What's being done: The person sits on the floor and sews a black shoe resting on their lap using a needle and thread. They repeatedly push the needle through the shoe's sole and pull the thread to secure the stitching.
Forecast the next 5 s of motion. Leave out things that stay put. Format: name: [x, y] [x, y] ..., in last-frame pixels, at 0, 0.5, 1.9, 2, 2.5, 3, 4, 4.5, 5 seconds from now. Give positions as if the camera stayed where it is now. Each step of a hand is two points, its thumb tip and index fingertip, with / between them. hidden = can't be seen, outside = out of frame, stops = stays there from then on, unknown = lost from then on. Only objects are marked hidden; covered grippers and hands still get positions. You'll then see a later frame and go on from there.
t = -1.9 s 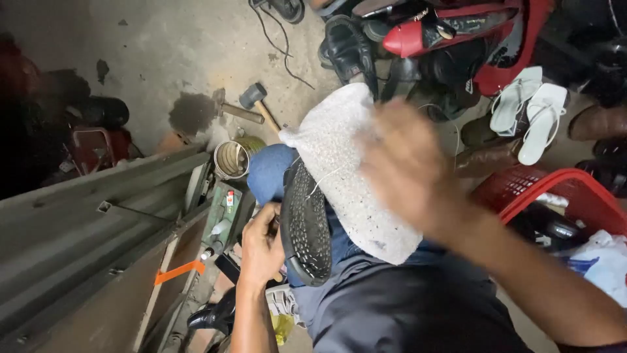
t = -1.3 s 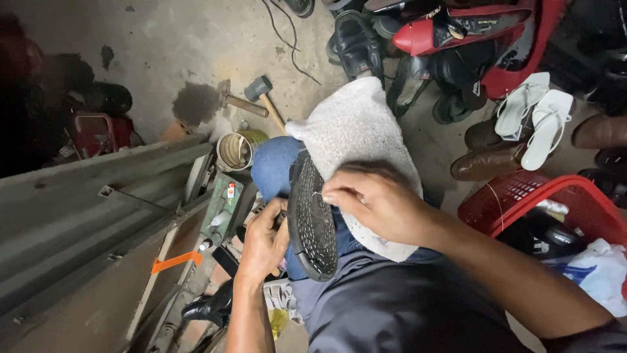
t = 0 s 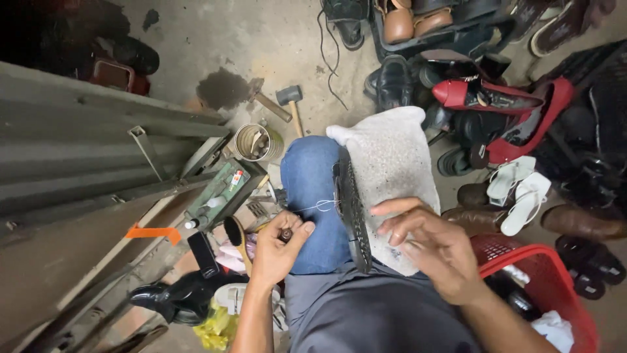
black sandal with white stitching: [352, 209] [346, 208] [376, 191] [376, 191] [372, 192] [373, 193] [340, 216] stops
stitching awl needle: [287, 231] [317, 226] [358, 212] [355, 213] [347, 214] [346, 218] [207, 260] [177, 259] [306, 232]
white thread: [322, 205] [327, 203] [310, 208] [310, 209] [307, 211] [309, 215] [295, 219] [305, 223] [327, 209]
left hand: [310, 224]/[293, 235] [335, 218]/[341, 217] [358, 215]/[366, 207] [363, 208]/[371, 205] [356, 209]/[366, 207] [359, 221]/[375, 220] [224, 242]/[239, 246] [194, 239]/[196, 238] [323, 227]/[317, 203]
right hand: [406, 245]/[395, 250] [354, 249]/[368, 196] [407, 229]/[412, 232] [403, 231]/[410, 232] [408, 232]/[409, 234] [401, 226]/[401, 228] [380, 237]/[373, 203] [483, 202]/[466, 199] [371, 205]/[377, 213]

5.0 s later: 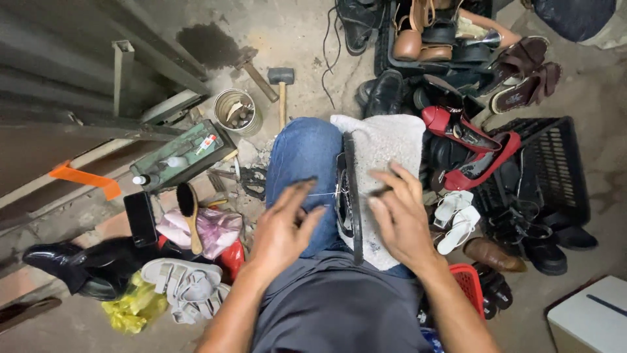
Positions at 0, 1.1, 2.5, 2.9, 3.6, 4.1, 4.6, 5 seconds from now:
black sandal with white stitching: [349, 198] [367, 194] [391, 185] [391, 184] [391, 183] [372, 184] [336, 193] [346, 192]
stitching awl needle: [302, 211] [344, 224] [353, 198] [361, 196] [355, 195] [345, 184] [305, 187] [313, 188]
white thread: [321, 194] [398, 172] [398, 172] [398, 172] [398, 172] [398, 172] [398, 172] [382, 176]
left hand: [322, 209]/[318, 185] [356, 223]/[369, 213] [344, 219]/[363, 190] [352, 204]/[369, 188] [345, 209]/[363, 194] [341, 191]/[355, 180] [315, 187]/[317, 190] [325, 188]/[324, 190]
right hand: [370, 198]/[371, 207] [367, 249]/[386, 252] [406, 209]/[402, 210] [407, 208]/[406, 219] [396, 217]/[397, 198] [352, 252]/[379, 198] [370, 191]/[372, 190] [381, 187]/[371, 181]

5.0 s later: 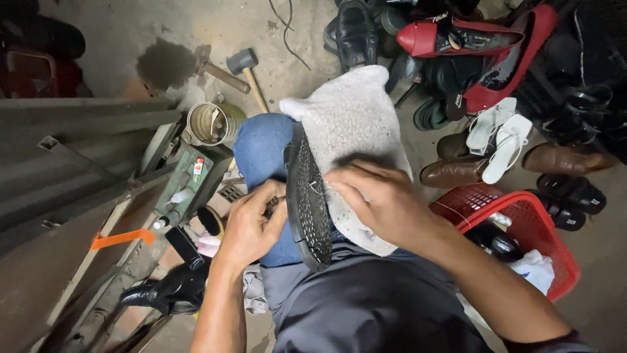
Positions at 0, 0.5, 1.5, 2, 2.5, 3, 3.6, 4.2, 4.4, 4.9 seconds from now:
black sandal with white stitching: [308, 196] [306, 196] [292, 203] [296, 208] [300, 207] [319, 196] [329, 192] [309, 203] stops
stitching awl needle: [273, 204] [274, 204] [263, 218] [257, 225] [279, 228] [309, 224] [306, 222] [220, 275] [187, 289] [225, 241]
white thread: [316, 185] [330, 174] [313, 197] [285, 209] [291, 218] [268, 220] [275, 219] [274, 223] [277, 218] [279, 205]
left hand: [287, 197]/[286, 200] [292, 198]/[287, 200] [279, 217]/[260, 227] [275, 217]/[258, 236] [300, 217]/[303, 219] [316, 229]/[309, 256] [315, 213]/[312, 208] [220, 277]/[219, 293] [184, 285]/[188, 293] [239, 229]/[230, 211]
right hand: [336, 184]/[323, 181] [364, 155]/[358, 151] [325, 195]/[310, 173] [366, 247]/[350, 252] [302, 274]/[323, 221] [339, 242]/[332, 189] [349, 232]/[344, 190] [357, 223]/[348, 195] [381, 209]/[385, 221] [339, 195]/[329, 171]

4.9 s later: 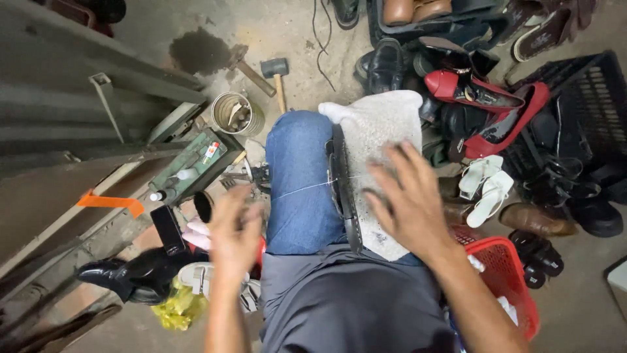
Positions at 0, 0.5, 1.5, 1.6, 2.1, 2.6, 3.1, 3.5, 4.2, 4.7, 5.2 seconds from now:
black sandal with white stitching: [344, 188] [360, 183] [387, 172] [391, 169] [389, 165] [389, 165] [388, 166] [387, 167] [382, 171] [373, 171] [326, 177]
stitching awl needle: [242, 214] [332, 216] [358, 214] [359, 213] [364, 183] [365, 183] [362, 187] [364, 189] [355, 187] [355, 182] [292, 180]
white thread: [309, 187] [292, 202] [299, 199] [299, 198] [300, 193] [300, 193] [300, 193] [300, 193] [300, 193] [300, 193] [366, 164]
left hand: [258, 206]/[255, 186] [349, 208]/[356, 199] [357, 203]/[369, 193] [352, 202]/[366, 192] [358, 200]/[371, 173] [355, 199]/[370, 175] [347, 206]/[366, 180] [349, 211]/[367, 179] [343, 204]/[360, 182] [344, 189]/[362, 183] [305, 174]/[312, 175]
right hand: [366, 190]/[366, 163] [440, 166]/[438, 196] [409, 200]/[409, 206] [410, 194]/[414, 202] [397, 192]/[402, 190] [399, 194]/[408, 196] [400, 193]/[406, 197] [400, 193]/[405, 196] [389, 200]/[396, 182] [376, 200]/[378, 181] [402, 154]/[402, 148]

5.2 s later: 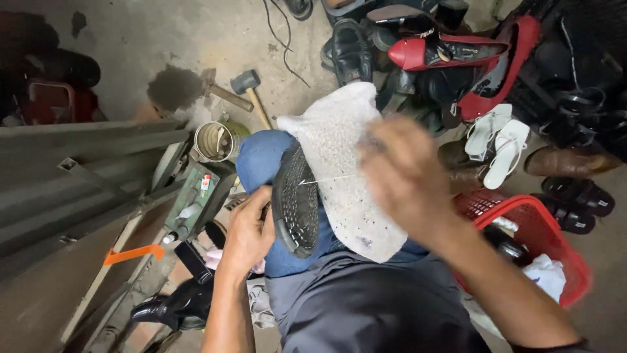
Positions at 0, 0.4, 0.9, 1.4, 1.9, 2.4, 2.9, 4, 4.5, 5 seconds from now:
black sandal with white stitching: [295, 200] [300, 201] [303, 199] [292, 207] [301, 204] [298, 208] [324, 192] [308, 214] stops
stitching awl needle: [265, 211] [269, 210] [275, 205] [264, 213] [263, 224] [288, 229] [304, 235] [231, 287] [174, 291] [303, 247]
white thread: [328, 179] [310, 187] [312, 185] [317, 194] [311, 193] [319, 197] [323, 198] [310, 221] [307, 220] [366, 183]
left hand: [275, 201]/[285, 199] [283, 208]/[288, 205] [293, 198]/[292, 199] [285, 215]/[260, 225] [279, 214]/[276, 227] [301, 231]/[303, 231] [314, 226]/[303, 253] [239, 286]/[240, 295] [183, 273]/[173, 274] [312, 244]/[320, 229]
right hand: [364, 158]/[362, 152] [337, 204]/[324, 192] [334, 202]/[316, 200] [326, 200]/[305, 171] [362, 231]/[348, 234] [319, 248]/[322, 189] [345, 215]/[350, 198] [451, 155]/[475, 188] [384, 188]/[380, 170] [376, 180]/[396, 199]

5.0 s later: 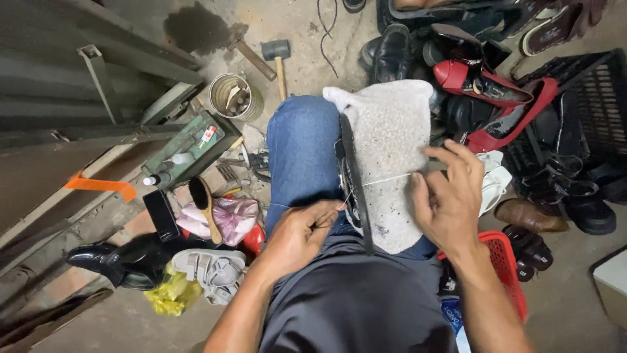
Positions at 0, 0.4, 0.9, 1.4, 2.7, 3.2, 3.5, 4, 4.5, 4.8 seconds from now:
black sandal with white stitching: [355, 183] [360, 184] [376, 181] [405, 204] [376, 170] [372, 112] [374, 114] [388, 116] [375, 126] [360, 129]
stitching awl needle: [323, 220] [332, 221] [350, 214] [375, 233] [315, 195] [331, 132] [355, 138] [359, 147] [332, 157] [315, 162]
white thread: [382, 180] [286, 212] [286, 212] [286, 212] [340, 169] [327, 137] [342, 141] [336, 159] [330, 180] [330, 180]
left hand: [333, 219]/[344, 206] [344, 219]/[359, 203] [357, 216]/[373, 199] [388, 234]/[404, 215] [322, 198]/[327, 183] [325, 154]/[329, 133] [347, 155]/[362, 138] [356, 157]/[371, 142] [328, 165]/[347, 152] [312, 168]/[330, 158]
right hand: [415, 174]/[427, 196] [372, 272]/[379, 186] [389, 250]/[423, 254] [424, 257]/[433, 265] [388, 193]/[384, 212] [378, 146]/[375, 154] [379, 152]/[377, 158] [388, 153]/[386, 167] [364, 168]/[367, 153] [338, 179]/[347, 159]

